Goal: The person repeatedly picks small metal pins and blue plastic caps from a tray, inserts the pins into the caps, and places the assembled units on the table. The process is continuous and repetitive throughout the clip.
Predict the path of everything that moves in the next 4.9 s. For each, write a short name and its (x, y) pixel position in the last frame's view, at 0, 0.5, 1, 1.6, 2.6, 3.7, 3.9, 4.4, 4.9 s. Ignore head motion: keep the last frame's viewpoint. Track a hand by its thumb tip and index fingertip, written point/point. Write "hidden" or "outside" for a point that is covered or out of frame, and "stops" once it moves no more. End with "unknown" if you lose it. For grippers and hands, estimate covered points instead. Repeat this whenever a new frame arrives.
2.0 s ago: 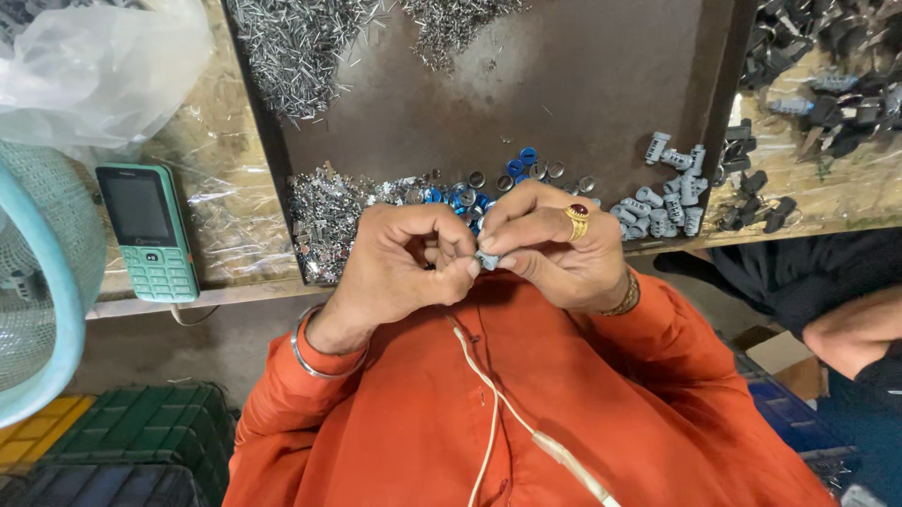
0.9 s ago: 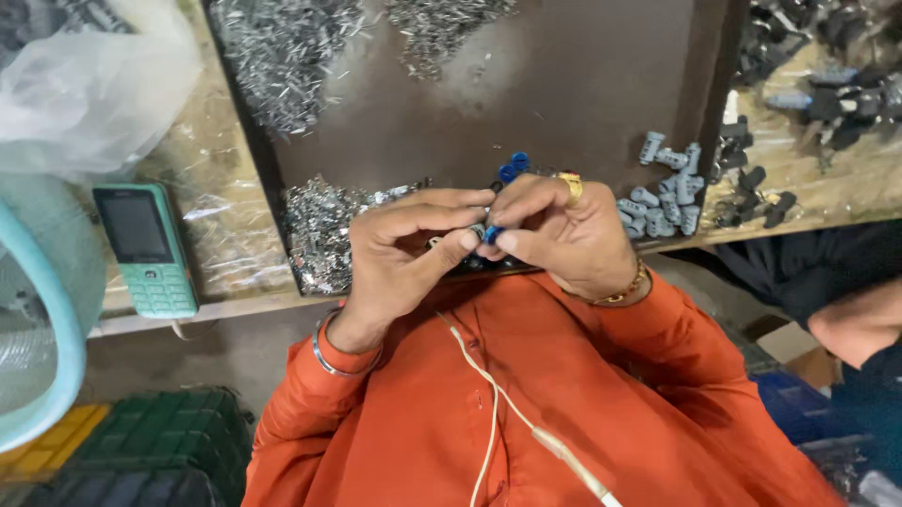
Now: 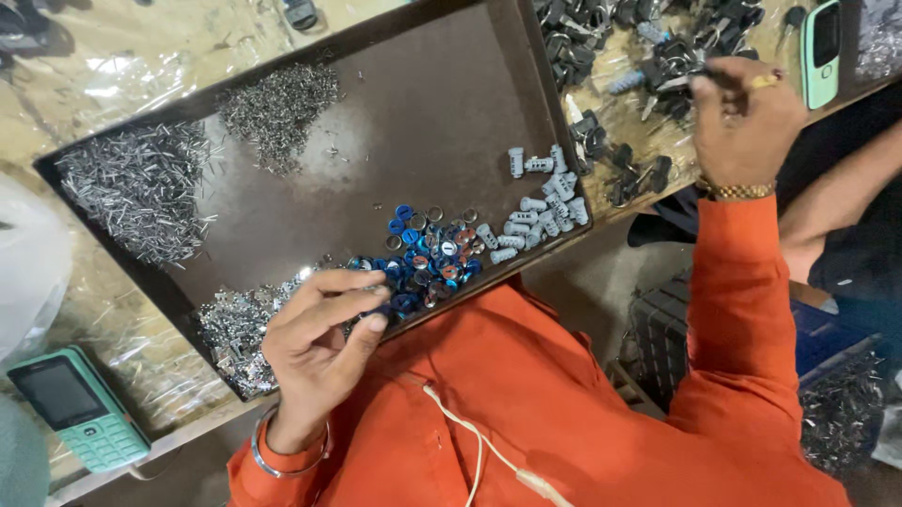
grey lock cylinder: (379, 299) (415, 297) (442, 290) (667, 108) hidden hidden hidden hidden hidden
blue cap: (382, 311) (421, 303) (453, 284) (687, 106) hidden hidden hidden hidden hidden
black-headed keys on ring: (722, 87) (770, 73) (495, 289) (727, 111) hidden hidden hidden hidden hidden
small metal shutter plate: hidden hidden hidden hidden hidden (351, 287) (347, 300) (366, 296) (373, 302)
left hand: (384, 311)/(380, 292) (429, 318)/(417, 280) (452, 308)/(433, 286) (416, 306)/(344, 237) (285, 318)/(274, 312) (344, 294)/(333, 289) (339, 309)/(327, 292) (355, 296)/(368, 295) (364, 311)/(372, 302)
right hand: (701, 71)/(711, 60) (754, 6)/(765, 21) (482, 294)/(507, 284) (701, 105)/(701, 115) (378, 214)/(376, 194) (403, 134)/(400, 125) (400, 123)/(395, 111) (380, 280)/(373, 273) (367, 303)/(361, 305)

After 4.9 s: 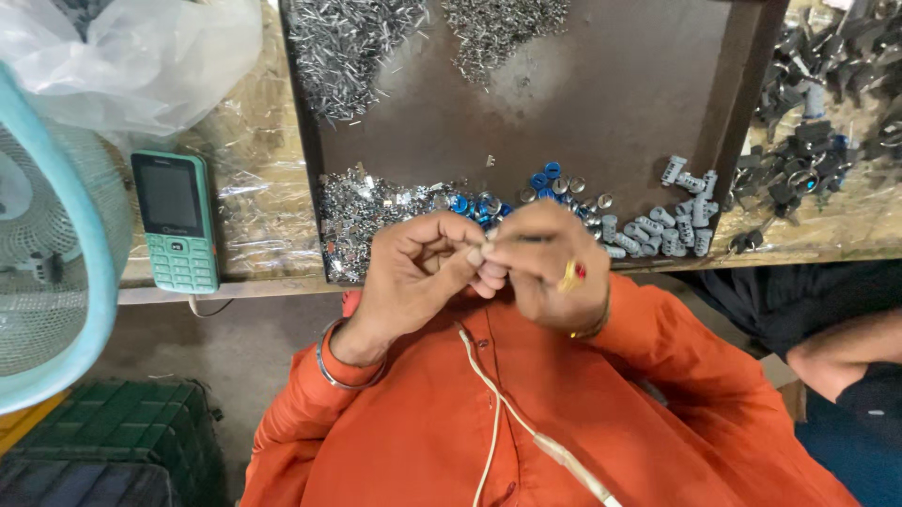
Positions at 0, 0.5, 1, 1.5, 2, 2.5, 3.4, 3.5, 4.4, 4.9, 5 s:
grey lock cylinder: hidden hidden hidden hidden hidden hidden (519, 259) (517, 264) (486, 241) (453, 250) (489, 241)
small metal shutter plate: (483, 249) (415, 250) (437, 235) (442, 237) (457, 246) (454, 262) (505, 263) (506, 265) hidden hidden hidden
left hand: (472, 254)/(481, 248) (411, 241)/(414, 241) (429, 235)/(423, 229) (436, 235)/(434, 231) (450, 247)/(437, 249) (450, 256)/(446, 256) (501, 267)/(493, 264) (501, 268)/(491, 266) (481, 250)/(478, 226) (457, 249)/(461, 230) (481, 252)/(487, 230)
right hand: (488, 247)/(490, 246) (416, 53)/(422, 47) (393, 94)/(392, 83) (454, 245)/(457, 231) (467, 239)/(465, 233) (679, 177)/(716, 152) (537, 270)/(535, 243) (534, 274)/(532, 259) (538, 213)/(532, 204) (577, 166)/(579, 143) (559, 183)/(564, 161)

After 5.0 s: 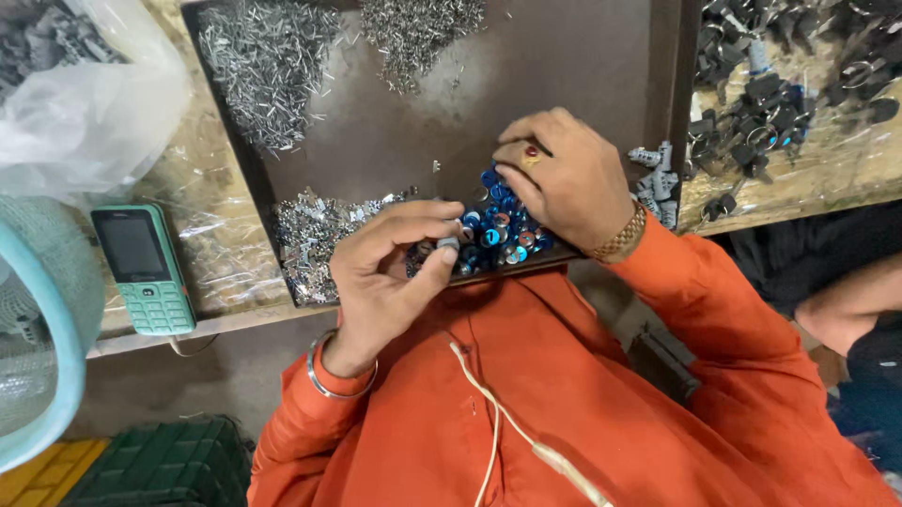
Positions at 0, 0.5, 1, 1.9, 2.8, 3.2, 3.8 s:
grey lock cylinder: (448, 244) (498, 240) (473, 270) (513, 258) (753, 161) (738, 100) hidden
blue cap: hidden (500, 247) (476, 276) (517, 264) (699, 146) (759, 107) hidden
black-headed keys on ring: hidden hidden (820, 152) hidden (786, 184) (808, 130) hidden
left hand: (443, 255)/(443, 234) (496, 251)/(501, 227) (484, 280)/(488, 258) (520, 272)/(517, 243) (542, 291)/(538, 195) (454, 276)/(444, 225) (364, 253)/(339, 228)
right hand: (515, 176)/(514, 154) (526, 255)/(533, 245) (801, 133)/(820, 129) outside (780, 173)/(791, 179) (767, 123)/(772, 116) (383, 223)/(372, 211)

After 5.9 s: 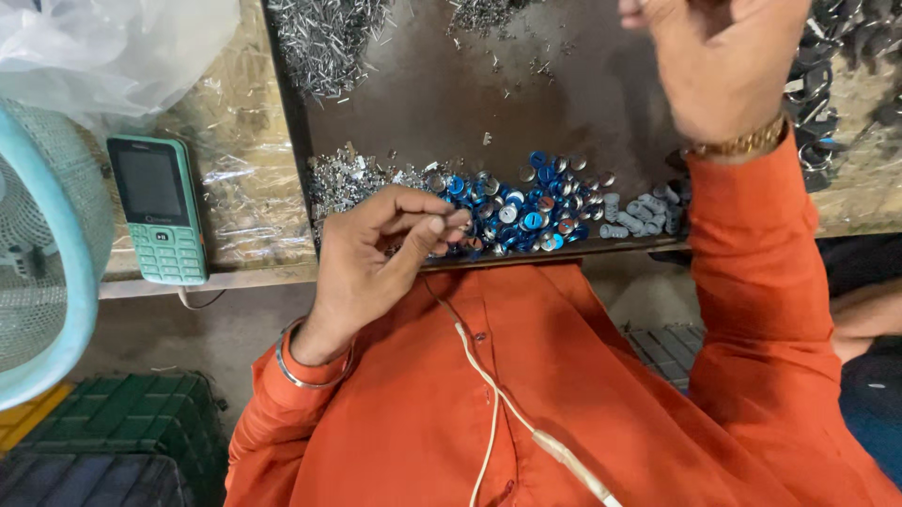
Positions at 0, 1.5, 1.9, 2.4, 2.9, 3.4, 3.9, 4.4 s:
grey lock cylinder: hidden hidden hidden hidden hidden hidden (518, 248) (516, 229)
small metal shutter plate: (445, 221) (428, 215) (440, 216) (465, 221) (467, 236) (502, 245) (503, 252) hidden
small metal pin: hidden hidden (447, 221) (469, 221) (470, 234) hidden hidden hidden
left hand: (434, 218)/(443, 208) (417, 218)/(416, 218) (436, 213)/(434, 211) (460, 225)/(455, 224) (464, 238)/(464, 239) (495, 243)/(490, 244) (498, 251)/(486, 252) (503, 218)/(493, 218)

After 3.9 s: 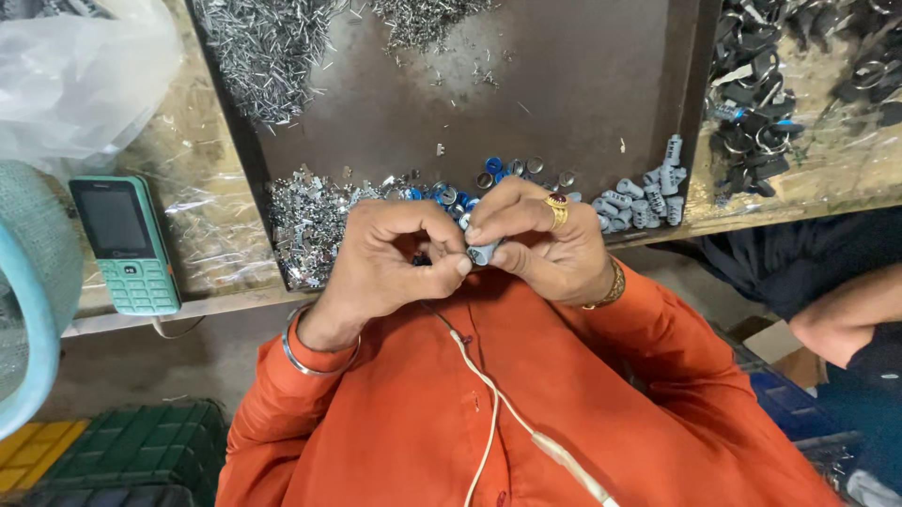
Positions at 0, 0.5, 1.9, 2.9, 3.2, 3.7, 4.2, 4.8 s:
grey lock cylinder: (482, 253) (474, 236) (514, 268) (494, 254) (511, 246) hidden hidden (831, 146)
blue cap: hidden hidden (516, 275) (515, 259) (514, 253) (536, 267) (679, 216) (844, 157)
black-headed keys on ring: hidden hidden hidden (765, 238) (879, 259) (572, 276) (716, 246) (883, 211)
left hand: (463, 259)/(451, 260) (462, 226)/(451, 227) (504, 280)/(513, 258) (480, 259)/(489, 243) (514, 261)/(517, 229) (541, 277)/(545, 241) (515, 276)/(517, 244) (561, 270)/(540, 156)
right hand: (498, 256)/(485, 240) (497, 242)/(495, 229) (589, 212)/(610, 200) (756, 210)/(767, 208) (901, 208)/outside (562, 278)/(577, 265) (520, 267)/(544, 259) (835, 155)/(842, 155)

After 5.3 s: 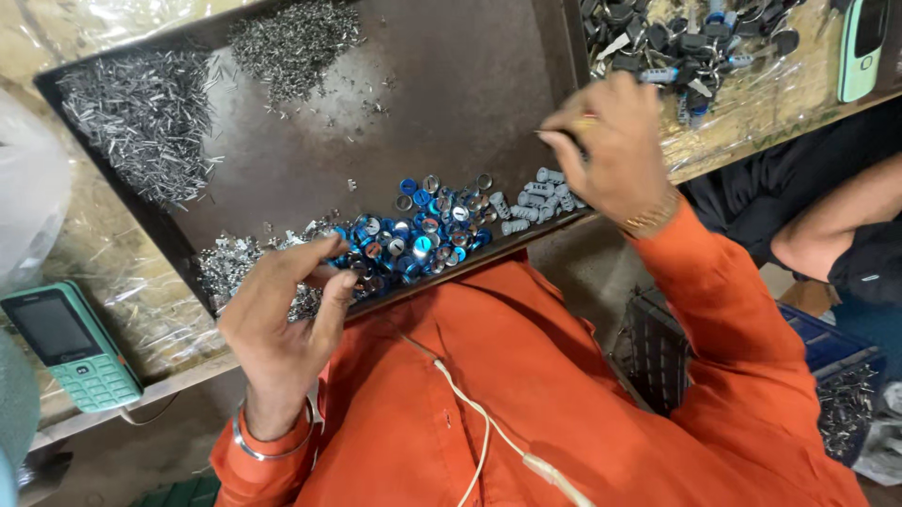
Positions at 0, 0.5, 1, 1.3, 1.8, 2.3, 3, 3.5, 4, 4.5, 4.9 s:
small metal shutter plate: hidden hidden (306, 273) (307, 275) (383, 254) (387, 260) (344, 231) (371, 207) (338, 197) (376, 217) (379, 242)
small metal pin: hidden hidden hidden hidden hidden hidden hidden hidden hidden (380, 219) (380, 243)
left hand: (344, 273)/(324, 244) (290, 286)/(273, 284) (299, 281)/(281, 275) (303, 281)/(288, 272) (371, 259)/(382, 257) (380, 259)/(388, 257) (350, 233)/(354, 227) (367, 218)/(372, 213) (339, 208)/(343, 203) (372, 222)/(372, 216) (379, 244)/(375, 247)
right hand: (551, 140)/(560, 132) (441, 146)/(435, 108) (417, 118)/(421, 111) (426, 123)/(426, 109) (378, 239)/(377, 236) (400, 258)/(393, 248) (220, 113)/(215, 97) (229, 91)/(236, 90) (333, 186)/(308, 178) (402, 225)/(399, 215) (398, 244)/(398, 237)

